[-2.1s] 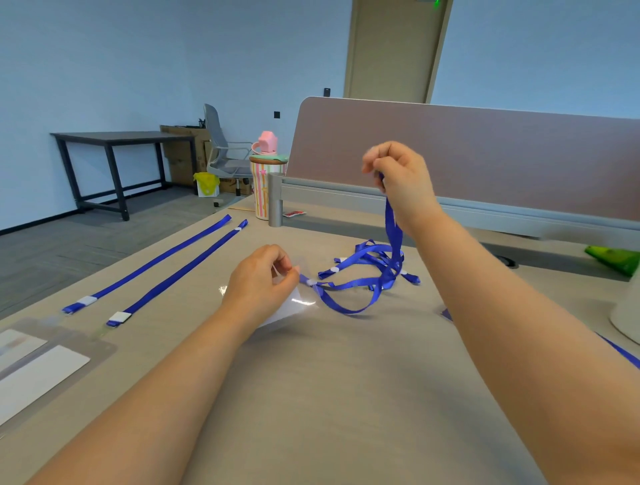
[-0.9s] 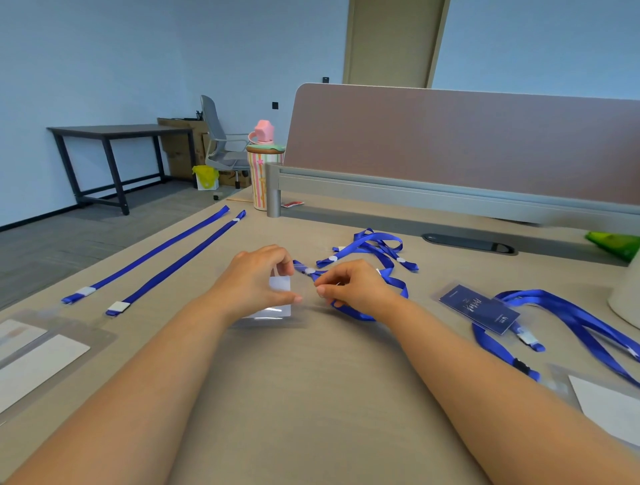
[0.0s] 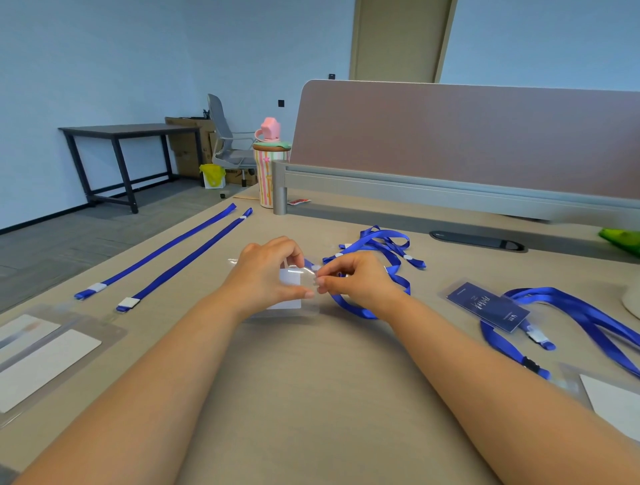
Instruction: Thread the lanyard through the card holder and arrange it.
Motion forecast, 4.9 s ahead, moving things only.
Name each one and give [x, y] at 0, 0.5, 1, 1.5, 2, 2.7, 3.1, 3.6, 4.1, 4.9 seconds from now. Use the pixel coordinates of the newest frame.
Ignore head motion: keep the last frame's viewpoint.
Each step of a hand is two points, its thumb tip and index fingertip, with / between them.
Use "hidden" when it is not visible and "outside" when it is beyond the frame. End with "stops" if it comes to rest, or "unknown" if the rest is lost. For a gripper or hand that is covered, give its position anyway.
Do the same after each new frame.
clear card holder with white card: [286, 294] [284, 295] [281, 293] [284, 275] [291, 278] [292, 290] [291, 288] [264, 294] [199, 288] outside
blue lanyard with white clip: [360, 311] [360, 311] [361, 313] [360, 312] [362, 313] [356, 311] [354, 312] [355, 312] [356, 265] [235, 187]
left hand: [318, 292]/[305, 266] [314, 282]/[302, 265] [312, 276]/[298, 262] [317, 274]/[306, 266] [318, 276]/[315, 269] [311, 266]/[308, 268] [310, 263]/[310, 265] [300, 263]/[302, 263] [263, 233]/[251, 240] [31, 246]/outside
right hand: [317, 283]/[315, 278] [326, 286]/[312, 270] [318, 281]/[321, 264] [314, 282]/[322, 263] [314, 275]/[325, 257] [314, 269]/[313, 259] [315, 268]/[309, 270] [311, 272]/[323, 273] [329, 209]/[331, 219] [207, 138]/[204, 138]

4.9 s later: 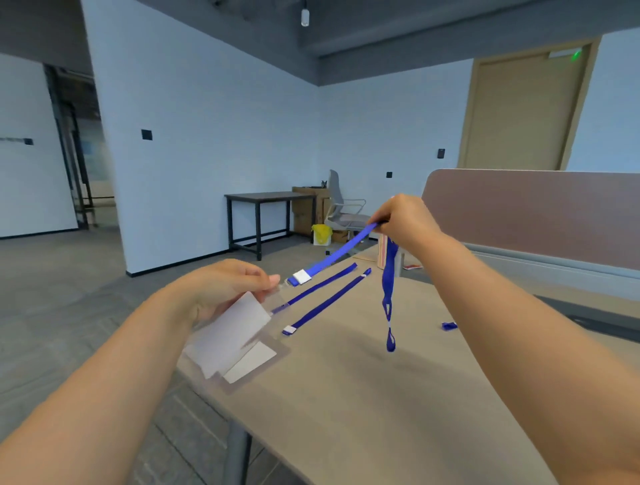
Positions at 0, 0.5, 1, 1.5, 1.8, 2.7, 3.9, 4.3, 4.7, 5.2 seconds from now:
clear card holder with white card: [228, 334] [287, 377] [276, 368] [319, 325] stops
blue lanyard with white clip: [386, 255] [357, 281] [357, 286] [350, 282] [355, 293] [360, 293] [348, 298] stops
left hand: [286, 281]/[272, 299] [312, 337]/[307, 336] [302, 350]/[296, 331] [318, 312]/[313, 295] [360, 274]/[359, 287] [352, 293]/[363, 303] [344, 291]/[357, 300] [349, 290]/[358, 297] [346, 291]/[358, 298] [347, 290]/[351, 291]
right hand: [373, 220]/[369, 219] [383, 260]/[368, 257] [379, 268]/[368, 265] [363, 263]/[355, 255] [369, 277]/[356, 258] [370, 272]/[371, 265] [362, 296]/[358, 291] [370, 293]/[361, 289] [365, 296]/[361, 295] [374, 289]/[369, 289]

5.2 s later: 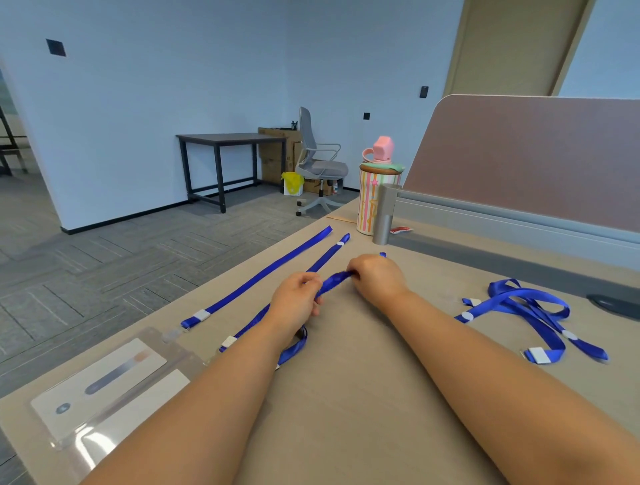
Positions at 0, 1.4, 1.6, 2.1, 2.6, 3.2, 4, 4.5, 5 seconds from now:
blue lanyard with white clip: [326, 286] [331, 299] [332, 299] [334, 300] [333, 304] [338, 301] [337, 291] [343, 284] [338, 284]
left hand: [318, 276]/[324, 276] [317, 305]/[332, 298] [334, 289]/[336, 291] [340, 284]/[345, 285] [360, 273]/[355, 275] [359, 268]/[364, 256] [367, 230]/[356, 219] [373, 202]/[373, 206] [370, 224]/[374, 221]
right hand: [356, 269]/[347, 267] [340, 277]/[353, 268] [343, 269]/[355, 260] [379, 252]/[377, 253] [376, 248]/[369, 243] [379, 224]/[378, 220] [374, 208]/[376, 203] [369, 188]/[373, 186] [379, 181]/[379, 182]

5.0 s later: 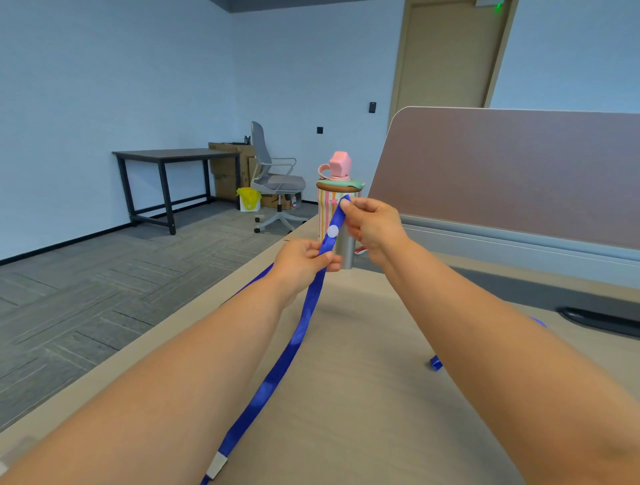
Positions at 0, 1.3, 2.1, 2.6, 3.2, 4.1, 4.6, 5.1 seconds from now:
blue lanyard with white clip: [301, 328] [290, 362] [281, 366] [271, 371] [256, 438] outside outside [253, 483]
left hand: [333, 253]/[337, 249] [310, 339]/[313, 325] [306, 345]/[313, 322] [293, 350]/[300, 324] [248, 433]/[250, 407] [226, 437]/[216, 422] [221, 437]/[219, 415] outside/[209, 472]
right hand: [339, 203]/[339, 203] [333, 260]/[340, 260] [325, 274]/[322, 271] [305, 293]/[308, 288] [282, 330]/[303, 329] [258, 353]/[283, 318] [263, 350]/[282, 319] [263, 371]/[276, 354]

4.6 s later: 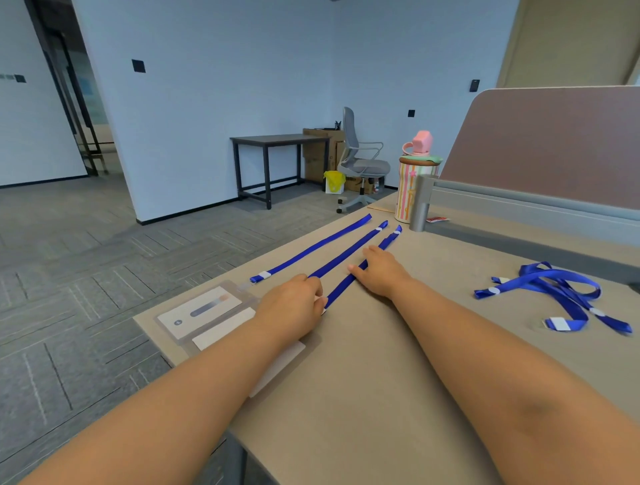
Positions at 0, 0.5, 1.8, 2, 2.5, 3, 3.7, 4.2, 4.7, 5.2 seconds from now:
blue lanyard with white clip: [348, 280] [349, 283] [625, 387] stops
clear card holder with white and blue card: hidden hidden outside outside outside outside [602, 445] [607, 446] outside outside
left hand: [326, 291]/[323, 284] [312, 316]/[319, 306] outside outside outside outside outside outside outside outside
right hand: [348, 266]/[362, 252] [348, 276]/[356, 272] outside outside outside outside outside outside outside outside

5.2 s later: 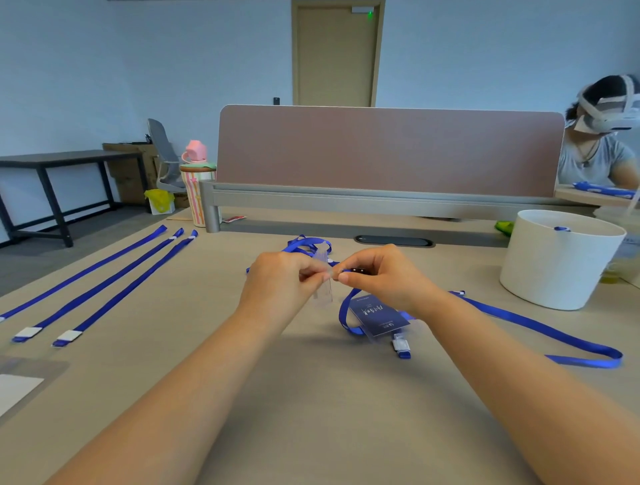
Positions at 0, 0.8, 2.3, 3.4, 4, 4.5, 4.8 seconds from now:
clear card holder with white and blue card: [321, 285] [324, 271] [332, 360] [367, 243] [428, 266] [431, 268] [430, 272]
blue lanyard with black clip: [346, 310] [347, 310] [374, 270] [407, 246] [522, 202] [551, 225] hidden
left hand: [328, 270]/[331, 265] [325, 273]/[330, 271] [382, 315]/[395, 306] [382, 182]/[383, 209] [440, 224]/[423, 231] [442, 242]/[442, 241] [445, 246]/[442, 245]
right hand: [336, 276]/[327, 276] [337, 270]/[328, 273] [394, 194]/[396, 197] [400, 265]/[394, 260] [553, 196]/[531, 192] [552, 225]/[551, 206] [570, 205]/[553, 194]

